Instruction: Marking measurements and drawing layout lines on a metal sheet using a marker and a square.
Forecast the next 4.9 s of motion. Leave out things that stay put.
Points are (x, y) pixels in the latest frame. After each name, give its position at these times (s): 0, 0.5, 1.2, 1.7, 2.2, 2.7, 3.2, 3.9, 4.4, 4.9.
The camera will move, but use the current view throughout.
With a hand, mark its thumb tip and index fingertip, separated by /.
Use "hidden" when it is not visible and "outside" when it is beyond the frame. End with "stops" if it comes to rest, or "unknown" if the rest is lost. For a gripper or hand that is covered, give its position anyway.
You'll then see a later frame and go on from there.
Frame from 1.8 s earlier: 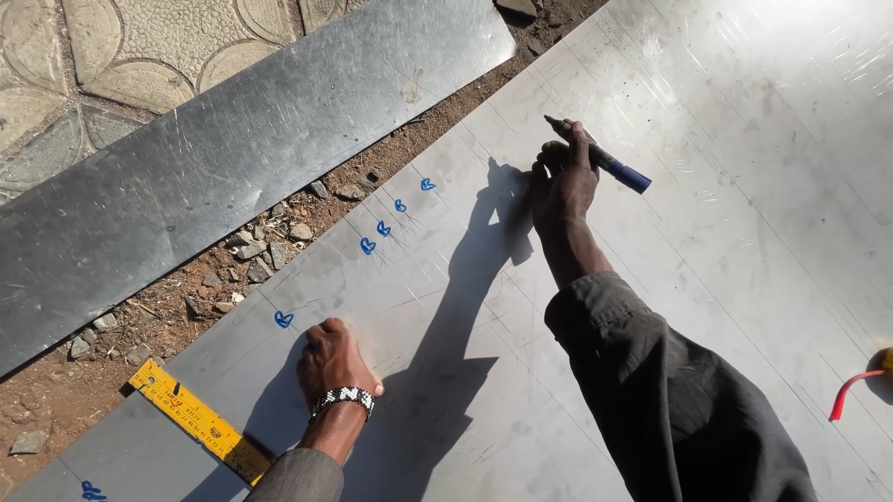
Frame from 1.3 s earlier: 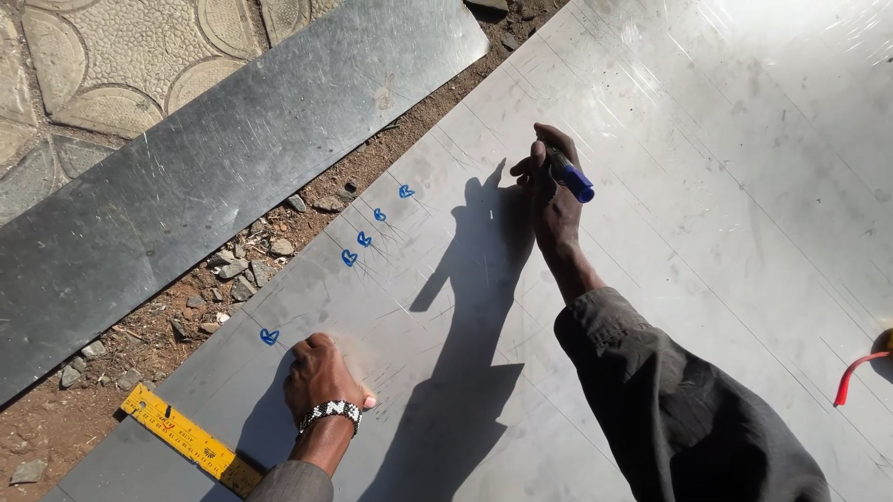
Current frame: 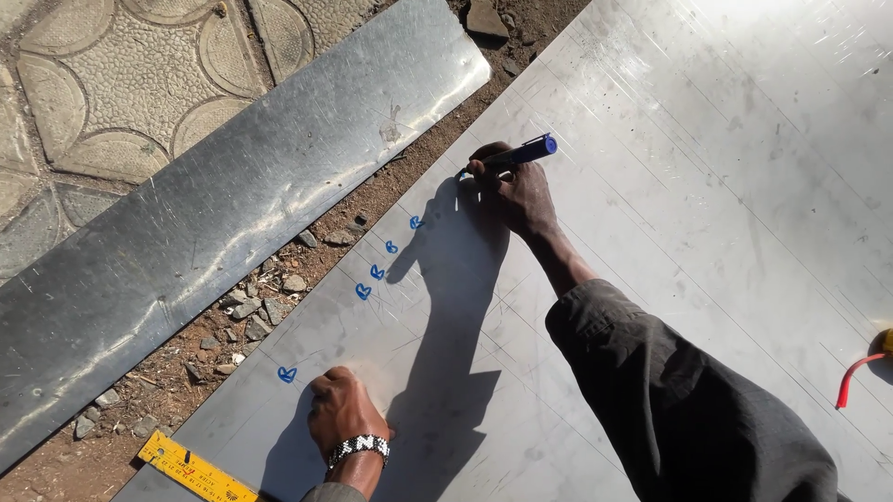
blue marker pen: (511, 158) (537, 141) (555, 145) (573, 189) (582, 184) (657, 127) (605, 70) (593, 70) (689, 53) (632, 54)
left hand: (392, 440)/(340, 385) (394, 440)/(340, 386) (394, 441)/(339, 389) (389, 438)/(335, 398) (468, 261)/(446, 235) (477, 273)/(450, 228) (552, 229)/(526, 191) (478, 264)/(459, 237) (473, 256)/(460, 238) (471, 245)/(464, 235)
right hand: (470, 158)/(469, 172) (493, 135)/(495, 145) (513, 137)/(513, 145) (574, 181)/(577, 148) (571, 170)/(581, 141) (629, 117)/(613, 113) (568, 76)/(559, 84) (562, 82)/(556, 87) (657, 34)/(644, 37) (595, 53)/(589, 55)

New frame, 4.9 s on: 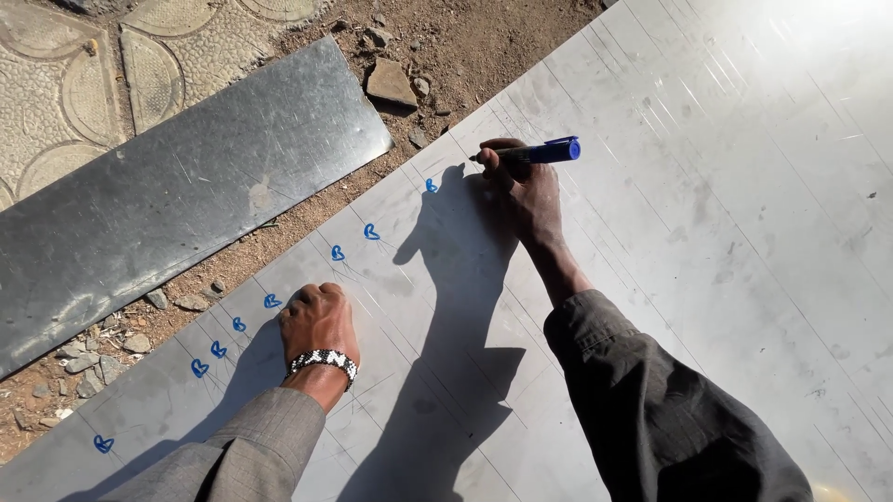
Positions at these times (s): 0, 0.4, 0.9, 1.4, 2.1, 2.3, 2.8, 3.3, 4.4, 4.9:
blue marker pen: (526, 155) (526, 153) (580, 133) (580, 160) (578, 132) (566, 102) (562, 104) (599, 116) (584, 90) (591, 89)
left hand: (334, 327)/(329, 314) (330, 319)/(330, 313) (333, 330)/(330, 309) (336, 350)/(330, 308) (322, 291)/(337, 304) (517, 104)/(515, 146) (521, 126)/(515, 152) (550, 119)/(534, 126) (435, 337)/(402, 290) (417, 305)/(400, 289)
right hand: (477, 149)/(482, 146) (479, 150)/(480, 150) (536, 116)/(536, 115) (571, 162)/(583, 111) (546, 109)/(541, 98) (522, 86)/(518, 89) (515, 92)/(517, 114) (570, 87)/(562, 89) (544, 89)/(543, 99) (547, 91)/(547, 102)

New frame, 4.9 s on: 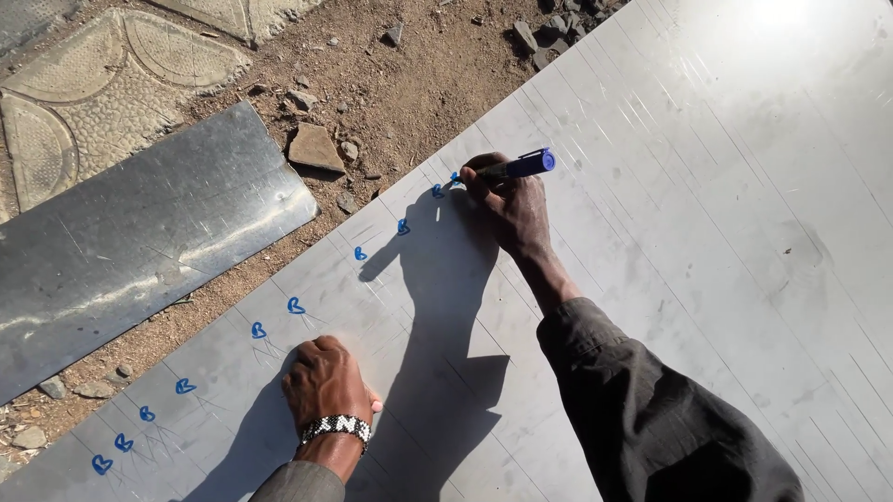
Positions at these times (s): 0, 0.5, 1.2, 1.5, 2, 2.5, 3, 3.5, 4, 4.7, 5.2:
blue marker pen: (507, 170) (546, 141) (600, 120) (595, 115) (619, 119) (736, 136) (761, 100) (689, 102) (630, 102) (608, 91) (628, 78)
left hand: (345, 374)/(326, 359) (361, 396)/(327, 361) (349, 379)/(326, 361) (349, 379)/(326, 361) (351, 382)/(323, 361) (341, 411)/(302, 374) (495, 175)/(479, 157) (430, 220)/(444, 199) (487, 196)/(490, 212) (481, 210)/(492, 213) (485, 194)/(494, 207)
right hand: (462, 172)/(465, 178) (504, 139)/(505, 143) (556, 107)/(554, 121) (551, 111)/(548, 124) (576, 103)/(574, 116) (690, 116)/(664, 118) (715, 73)/(692, 86) (654, 75)/(646, 74) (589, 79)/(593, 76) (566, 78)/(567, 77) (587, 62)/(590, 58)

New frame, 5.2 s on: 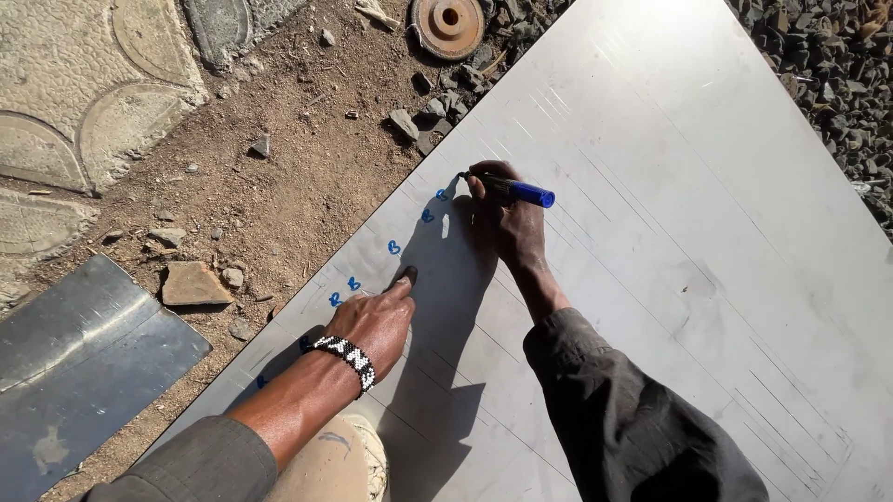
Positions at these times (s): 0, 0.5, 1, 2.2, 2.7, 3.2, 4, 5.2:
blue marker pen: (508, 187) (512, 188) (532, 166) (548, 147) (565, 125) (575, 120) (587, 98) (671, 238)
left hand: (386, 317)/(400, 322) (386, 318)/(398, 322) (387, 319)/(400, 323) (390, 322)/(399, 326) (386, 324)/(392, 329) (379, 325)/(411, 272) (369, 320)/(389, 334) (537, 82)/(565, 56)
right hand: (465, 178)/(470, 166) (468, 180)/(473, 170) (492, 158)/(496, 149) (509, 142)/(513, 135) (524, 117)/(529, 111) (533, 114)/(533, 114) (549, 93)/(549, 91) (654, 226)/(668, 197)

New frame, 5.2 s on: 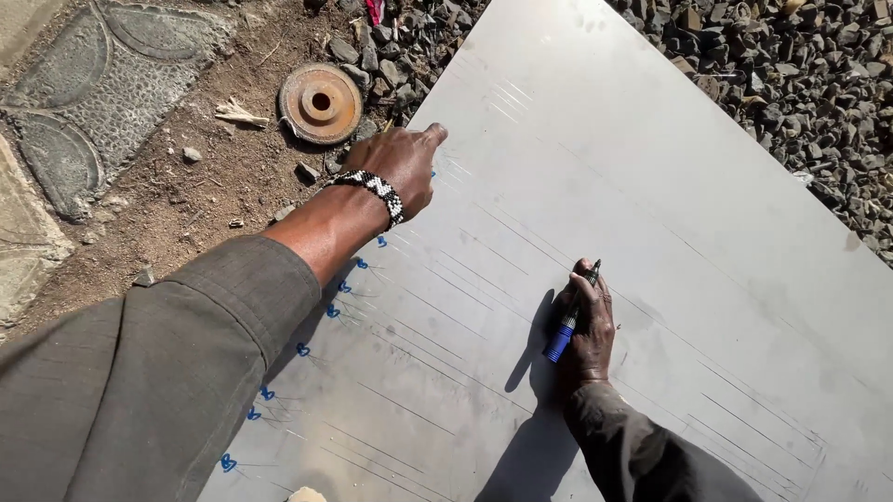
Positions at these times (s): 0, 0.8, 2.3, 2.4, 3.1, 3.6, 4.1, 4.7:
blue marker pen: (572, 314) (605, 179) (538, 66) (535, 68) (543, 74) (557, 158) (557, 170) (555, 168)
left hand: (412, 174)/(439, 138) (403, 203)/(410, 198) (389, 200)/(386, 161) (388, 203)/(384, 161) (384, 195)/(374, 154) (432, 168)/(439, 175) (472, 153)/(485, 139) (475, 150)/(473, 158)
right hand: (557, 300)/(563, 272) (580, 174)/(556, 169) (492, 62)/(497, 64) (490, 65)/(495, 68) (499, 72)/(504, 74) (551, 141)/(552, 116) (550, 149)/(553, 126) (548, 148)/(550, 128)

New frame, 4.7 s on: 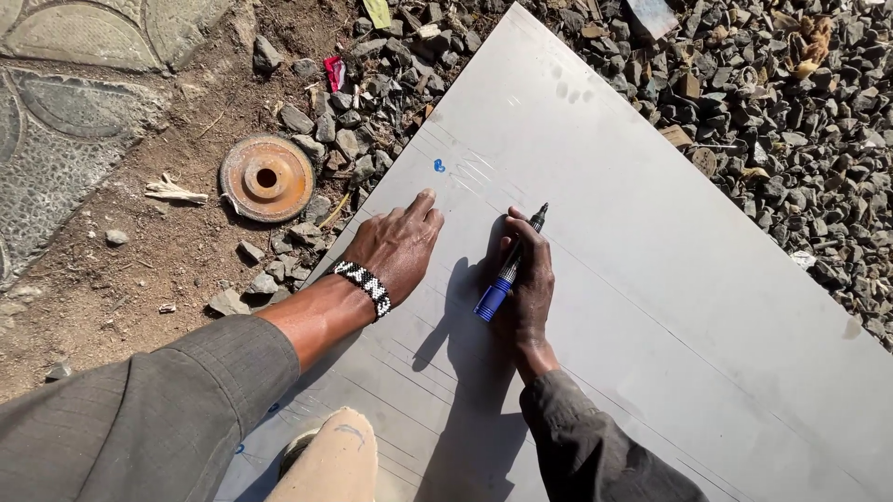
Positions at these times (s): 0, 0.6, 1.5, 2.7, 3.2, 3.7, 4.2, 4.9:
blue marker pen: (511, 264) (512, 264) (511, 262) (506, 144) (517, 143) (514, 135) (586, 74) (592, 18)
left hand: (428, 230)/(427, 237) (397, 212)/(407, 226) (373, 204)/(395, 172) (391, 225)/(430, 218) (386, 221)/(426, 212) (389, 222)/(426, 215) (380, 253)/(427, 207) (376, 227)/(434, 199)
right hand: (505, 240)/(506, 220) (505, 240)/(508, 220) (506, 242)/(507, 220) (457, 137)/(464, 138) (469, 138)/(473, 140) (466, 125)/(472, 125) (540, 51)/(541, 57) (546, 19)/(544, 19)

